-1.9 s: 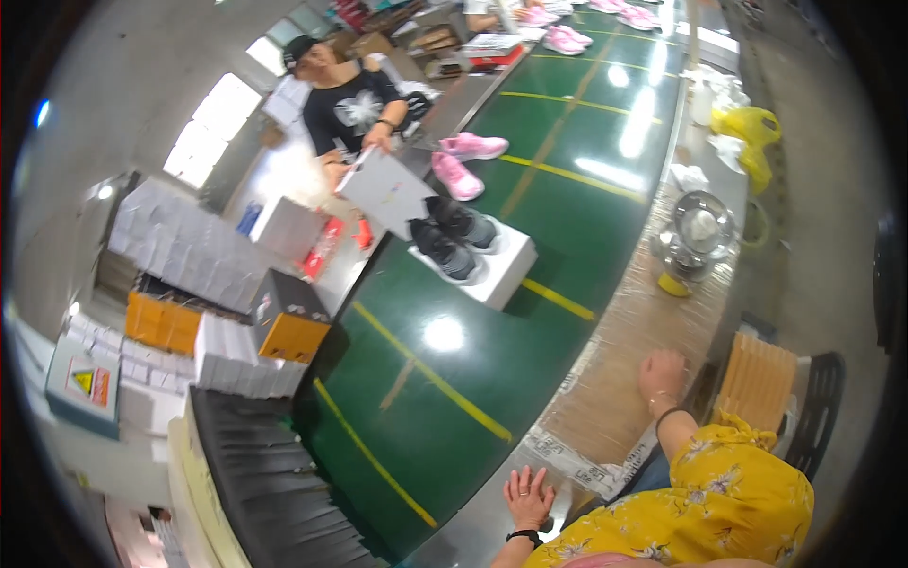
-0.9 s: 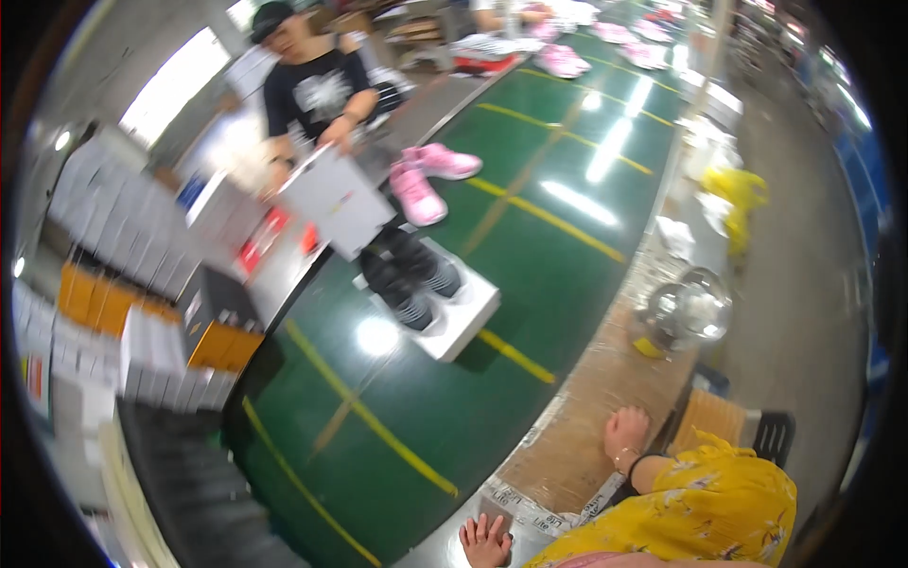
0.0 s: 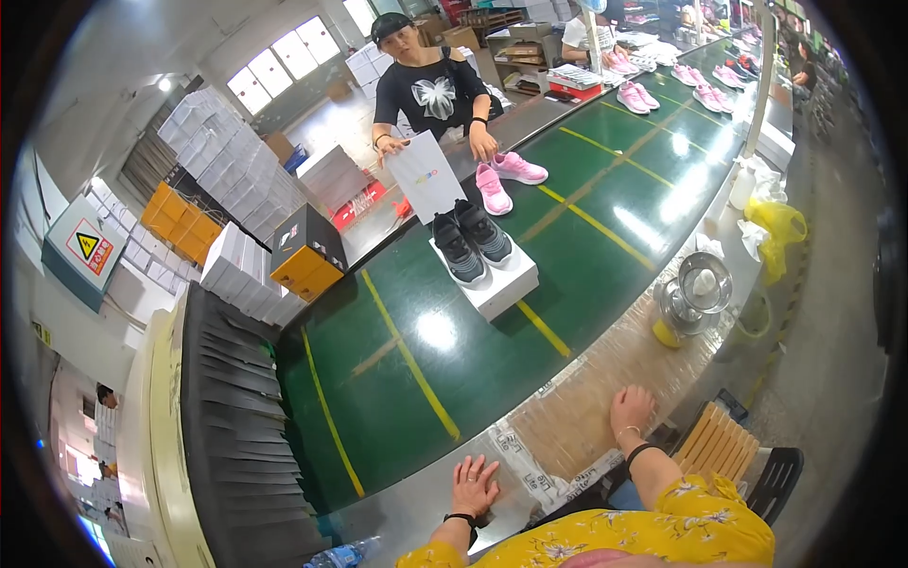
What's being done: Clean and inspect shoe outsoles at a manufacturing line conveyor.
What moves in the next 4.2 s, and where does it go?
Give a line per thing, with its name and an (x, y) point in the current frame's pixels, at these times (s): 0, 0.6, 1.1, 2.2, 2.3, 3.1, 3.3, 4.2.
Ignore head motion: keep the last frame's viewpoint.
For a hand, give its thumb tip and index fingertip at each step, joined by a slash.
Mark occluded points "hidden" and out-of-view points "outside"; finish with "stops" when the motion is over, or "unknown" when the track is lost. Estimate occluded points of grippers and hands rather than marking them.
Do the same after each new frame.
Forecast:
pair of black sneakers with white soles: (471, 243) (471, 243) (471, 243) (471, 243) (471, 243) (471, 243) (471, 243) (457, 262)
left hand: (496, 483)/(496, 464) (499, 484)/(500, 465) (496, 478)/(496, 457) (496, 486)/(498, 466) (496, 486)/(498, 466) (457, 310)/(445, 300) (459, 258)/(436, 245) (455, 271)/(432, 260)

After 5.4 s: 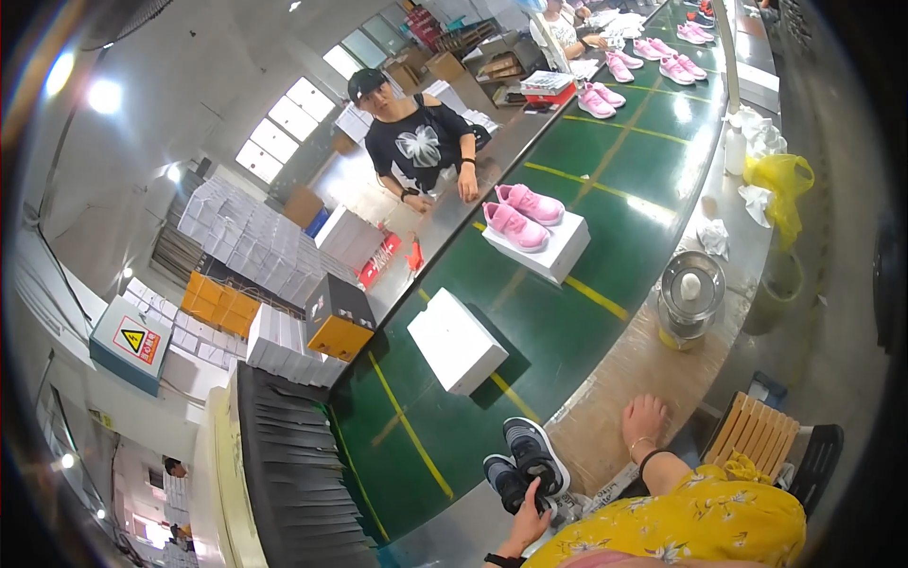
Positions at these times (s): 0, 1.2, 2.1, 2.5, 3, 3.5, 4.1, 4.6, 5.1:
pair of black sneakers with white soles: (525, 461) (526, 455) (548, 456) (555, 458) (549, 460) (554, 462) (559, 469) (555, 464) (546, 460)
small white cleaning cloth wad: (690, 285) (690, 285) (688, 277) (694, 279) (572, 413) (561, 424) (539, 419) (547, 415) (554, 448)
left hand: (551, 509)/(535, 478) (551, 482)/(534, 475) (503, 479)/(530, 466) (508, 477)/(537, 466) (503, 476)/(529, 459) (509, 477)/(537, 461) (516, 480)/(542, 467) (511, 476)/(537, 462) (503, 474)/(531, 457)
right hand: (632, 405)/(638, 405) (638, 396)/(642, 401) (683, 282)/(694, 258) (688, 284)/(699, 267) (568, 420)/(572, 408) (564, 429)/(562, 418) (537, 424)/(540, 414) (546, 422)/(548, 411) (556, 458)/(552, 444)

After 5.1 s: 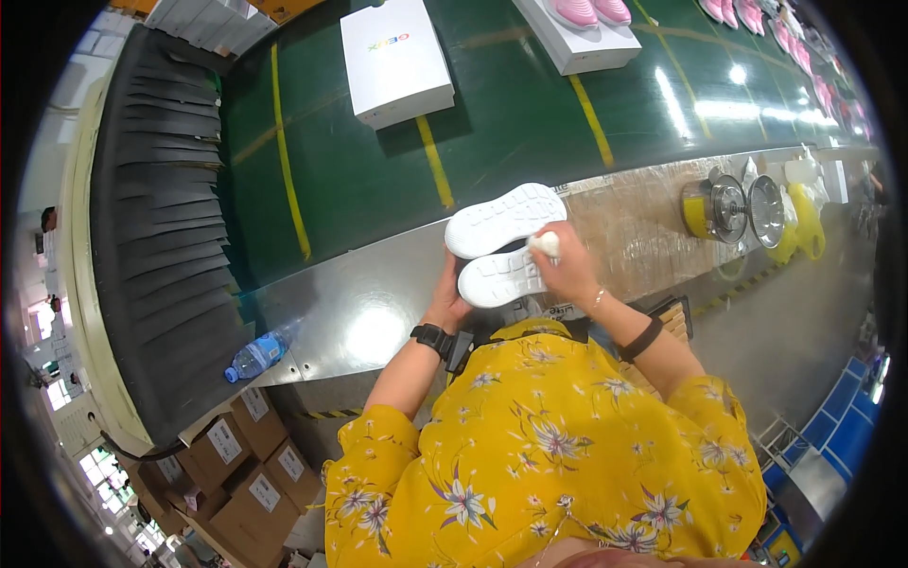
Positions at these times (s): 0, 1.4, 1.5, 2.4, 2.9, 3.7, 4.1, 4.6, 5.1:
pair of black sneakers with white soles: (505, 246) (497, 224) (497, 224) (525, 230) (521, 194) (364, 81) (341, 73) (340, 72) (313, 88)
small white cleaning cloth wad: (545, 244) (546, 244) (552, 240) (596, 140) (607, 195) (623, 198) (632, 204) stops
left hand: (449, 240)/(486, 231) (435, 222)/(470, 215) (434, 223)/(470, 216) (471, 243)/(492, 221) (466, 182)/(495, 179) (322, 31)/(320, 30) (329, 96)/(294, 96) (336, 92)/(298, 88) (424, 33)/(412, 16)
right hand: (534, 255)/(541, 237) (548, 262)/(559, 247) (553, 259)/(564, 245) (609, 171)/(616, 155) (614, 196)/(617, 204) (637, 191)/(634, 196) (644, 194)/(640, 201) stops

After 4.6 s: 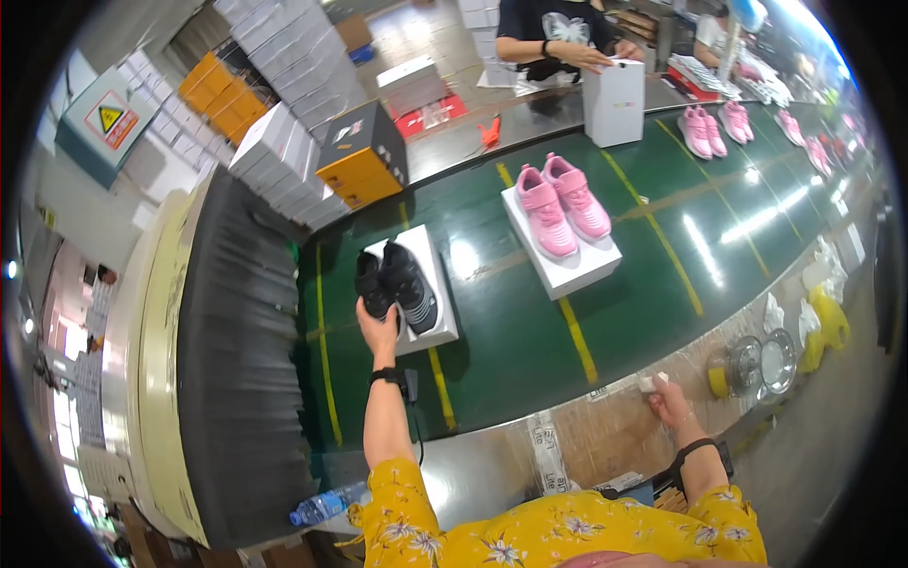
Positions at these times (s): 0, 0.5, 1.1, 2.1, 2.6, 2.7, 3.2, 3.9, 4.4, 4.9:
pair of black sneakers with white soles: (396, 287) (367, 301) stops
pair of pink sneakers with white soles: (562, 204) (562, 204) (559, 216) (521, 437) (525, 440) (526, 442) (533, 448) (528, 440) (532, 440) (566, 437)
small white cleaning cloth wad: (653, 382) (652, 381) (651, 385) (649, 378) (651, 375) (648, 373) (650, 373) (650, 371) (654, 382) (738, 382)
left hand: (393, 306)/(361, 297) (461, 269)/(451, 253) (547, 202)/(541, 185) (495, 458)/(494, 457) (519, 490)/(515, 468) (521, 489)/(522, 468) (521, 496)/(536, 485) (525, 487)/(527, 474) (526, 489)/(525, 475) (563, 465)/(559, 443)
right hand: (656, 375)/(653, 382) (654, 377)/(652, 383) (650, 381)/(646, 385) (648, 372)/(645, 377) (651, 370)/(646, 376) (648, 369)/(643, 373) (650, 366)/(644, 372) (646, 371)/(642, 378) (644, 386)/(643, 392) (731, 385)/(744, 375)

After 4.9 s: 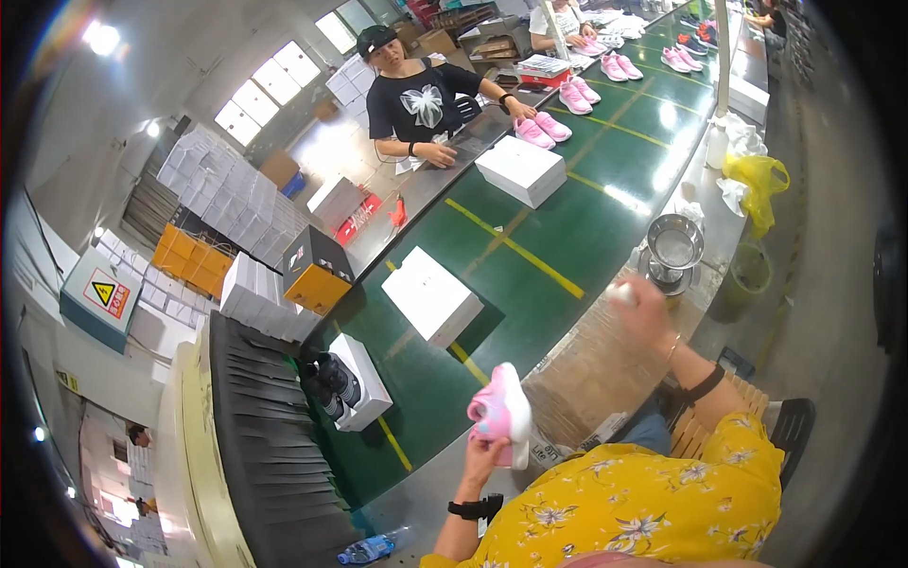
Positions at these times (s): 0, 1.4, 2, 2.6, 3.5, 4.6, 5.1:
pair of pink sneakers with white soles: (499, 415) (529, 403) (538, 405) (545, 405) (548, 397) stops
small white cleaning cloth wad: (621, 294) (549, 369) (505, 414) (503, 396) (542, 372) (580, 380) (602, 361)
left hand: (504, 437)/(504, 424) (487, 428)/(512, 407) (496, 430)/(522, 413) (501, 428)/(525, 411) (507, 415)/(529, 400) (497, 411)/(519, 391) (500, 414)/(522, 393)
right hand: (615, 300)/(622, 285) (545, 378)/(546, 364) (505, 421)/(501, 409) (503, 404)/(498, 391) (537, 383)/(538, 373) (575, 390)/(575, 378) (597, 370)/(599, 360)

